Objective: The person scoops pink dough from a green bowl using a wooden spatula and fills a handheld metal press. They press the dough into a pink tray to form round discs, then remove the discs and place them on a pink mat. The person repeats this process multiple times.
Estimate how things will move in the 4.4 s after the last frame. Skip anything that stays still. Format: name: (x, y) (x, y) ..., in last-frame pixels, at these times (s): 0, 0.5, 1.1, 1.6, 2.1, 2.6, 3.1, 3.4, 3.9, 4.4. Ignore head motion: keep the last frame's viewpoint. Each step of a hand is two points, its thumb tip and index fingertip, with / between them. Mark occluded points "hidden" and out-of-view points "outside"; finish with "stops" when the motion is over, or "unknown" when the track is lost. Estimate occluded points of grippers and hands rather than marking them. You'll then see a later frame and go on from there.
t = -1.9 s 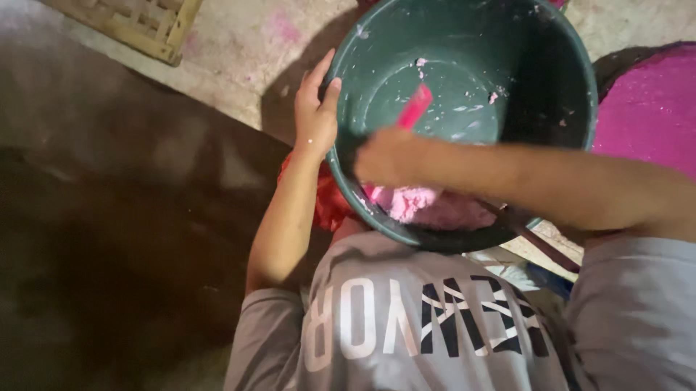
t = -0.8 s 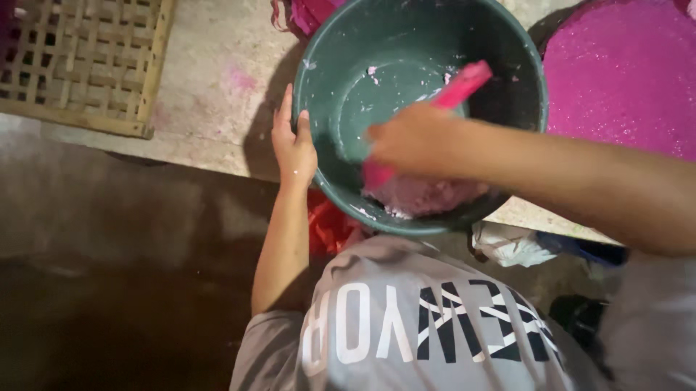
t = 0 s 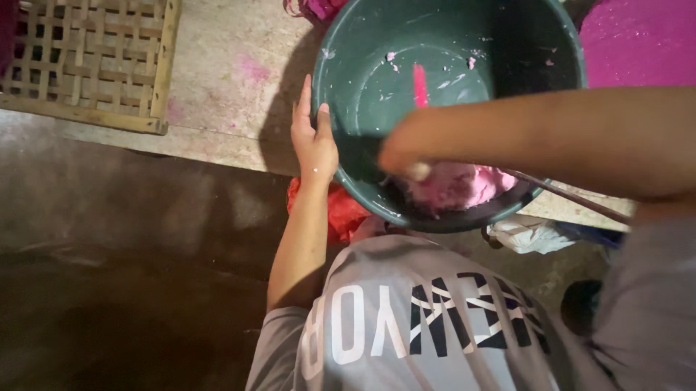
green plastic bowl: (448, 103) (440, 101) (429, 107) (406, 100) (373, 97) (355, 95) stops
pink plastic spatula: (420, 122) (556, 138) outside outside outside hidden hidden hidden hidden hidden
handheld dough press: hidden outside outside outside (639, 9) outside outside outside outside (685, 69)
white ring mold: hidden hidden hidden hidden (510, 148) (516, 150) (616, 118) (613, 114) stops
lump of pink dough: (457, 185) (428, 144) stops
left hand: (322, 108)/(306, 77) (326, 111)/(312, 80) (337, 127)/(313, 99) (324, 119)/(295, 94) (297, 121)/(274, 104) (535, 178)/(535, 160) (634, 144)/(640, 135) outside/(689, 42) (630, 16)/(662, 11) (603, 34)/(619, 29)
right hand: (406, 174)/(403, 170) (511, 167)/(493, 162) outside outside outside outside outside outside outside outside

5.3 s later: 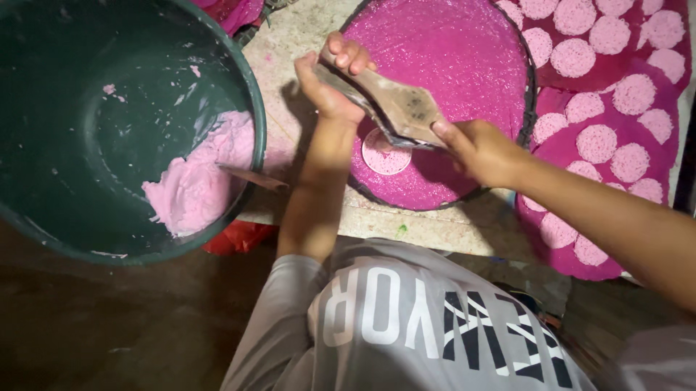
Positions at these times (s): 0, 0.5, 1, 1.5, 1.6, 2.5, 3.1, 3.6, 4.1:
handheld dough press: (400, 111) (415, 126) (574, 158) (586, 170) (578, 174) (437, 135) (420, 112) (445, 99) (442, 353)
white ring mold: (386, 151) (386, 151) (391, 124) stops
left hand: (314, 55)/(335, 58) (348, 91)/(350, 70) (390, 165)/(373, 91) (351, 140)/(331, 109) (363, 141)/(375, 118) (349, 52)/(370, 64) (337, 57)/(345, 76) (416, 120)/(408, 129) (479, 370)/(467, 354)
right hand: (444, 124)/(458, 162) (464, 166)/(450, 159) (594, 219)/(537, 188) (598, 223)/(538, 200) (596, 223)/(537, 199) (482, 135)/(483, 181) (455, 115)/(470, 140) (492, 119)/(492, 148) (499, 366)/(507, 299)

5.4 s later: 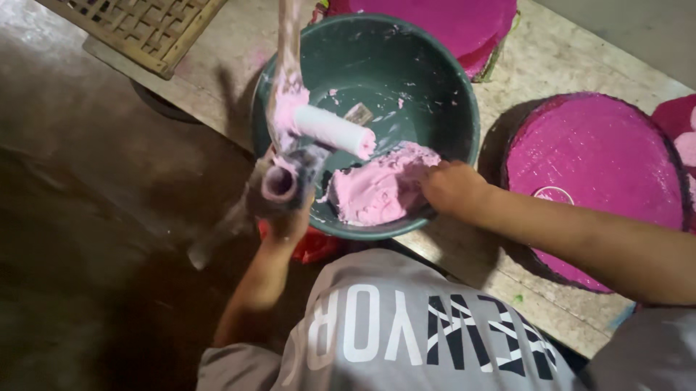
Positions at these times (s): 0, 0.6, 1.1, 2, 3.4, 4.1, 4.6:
handheld dough press: (288, 157) (300, 194) (299, 182) (366, 150) (364, 132) (367, 155) (364, 155)
wooden spatula: hidden (444, 142) (418, 197) (476, 133) (485, 138) (463, 176) (465, 183)
left hand: (319, 192)/(318, 180) (331, 199)/(319, 173) (333, 186)/(308, 153) (370, 177)/(357, 129) (349, 140)/(342, 96) (373, 180)/(374, 134) (370, 177)/(370, 130)
right hand: (430, 192)/(434, 188) (405, 165)/(384, 155) (425, 215)/(391, 204) (440, 163)/(413, 145) (435, 160)/(420, 149) (403, 193)/(398, 178) (402, 194)/(395, 180)

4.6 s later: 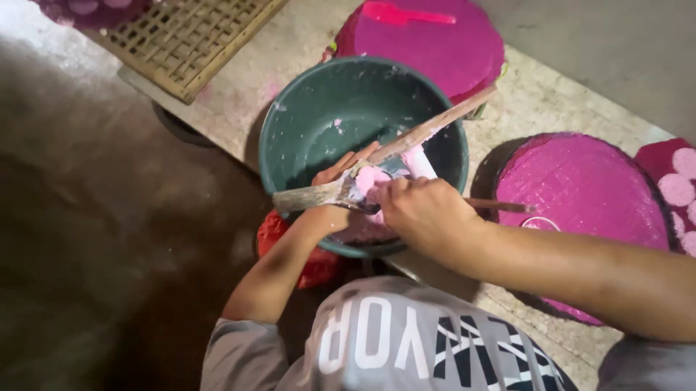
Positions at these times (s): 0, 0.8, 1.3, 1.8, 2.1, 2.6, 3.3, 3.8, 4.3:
handheld dough press: (370, 174) (327, 131) (311, 97) (531, 264) (613, 344) outside (664, 263) (642, 248) (644, 244)
wooden spatula: (462, 202) (398, 162) (404, 201) (432, 214) (449, 223) stops
left hand: (375, 195)/(377, 152) (332, 139)/(309, 103) (329, 134)/(334, 125) (482, 271)/(496, 249) (579, 345)/(582, 305) (683, 264)/outside (607, 166)/(631, 176) (590, 151)/(609, 167) (586, 151)/(611, 165)
right hand: (404, 209)/(398, 196) (403, 177)/(392, 157) (400, 206)/(399, 165) (675, 290)/outside (675, 386)/outside outside/(690, 341) outside/(670, 340) (688, 294)/(638, 303) (695, 287)/(654, 320)

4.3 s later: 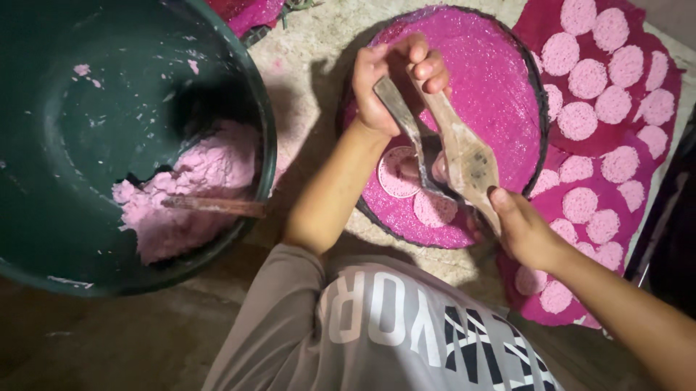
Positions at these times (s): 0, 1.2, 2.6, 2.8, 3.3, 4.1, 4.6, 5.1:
handheld dough press: (451, 160) (613, 257) (445, 209) (464, 192) (426, 166) (419, 159) (432, 144) (526, 175)
white ring mold: (401, 172) (422, 152) hidden (399, 166) stops
left hand: (378, 51)/(407, 67) (411, 187)/(415, 113) (375, 117)/(443, 108) (370, 80)/(413, 92) (329, 82)/(345, 96) (341, 76)/(353, 90) (344, 61)/(359, 76) (396, 204)/(405, 136)
right hand: (499, 193)/(471, 223) (597, 333)/(531, 256) (501, 245)/(457, 257) (509, 207)/(481, 239) (463, 181)/(463, 214) (460, 175)/(464, 203) (463, 162)/(467, 175) (559, 251)/(510, 215)

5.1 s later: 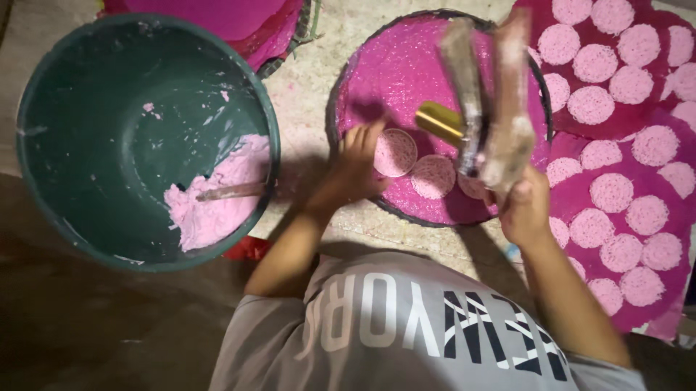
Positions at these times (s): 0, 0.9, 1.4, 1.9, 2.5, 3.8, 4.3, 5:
handheld dough press: (489, 125) (435, 297) (282, 378) (75, 183) (80, 219) (141, 176) (97, 183) (85, 192)
wooden spatula: (234, 191) (234, 191) (234, 191) (234, 191) (206, 171) (240, 187) (245, 186) (194, 192)
white ring mold: (394, 152) (382, 94) (382, 94) (382, 94) (382, 94) (382, 94) (382, 94) hidden
left hand: (389, 182)/(383, 115) (455, 284)/(466, 262) (249, 377)/(273, 343) (85, 239)/(69, 223) (99, 203)/(65, 194) (148, 191)/(142, 176) (103, 187)/(91, 163) (92, 188)/(65, 147)
right hand: (528, 186)/(489, 171) (498, 316)/(516, 250) outside/(397, 338) (150, 167)/(88, 127) (212, 189)/(213, 178) (200, 230)/(156, 202) (178, 222)/(154, 194) (142, 234)/(117, 205)

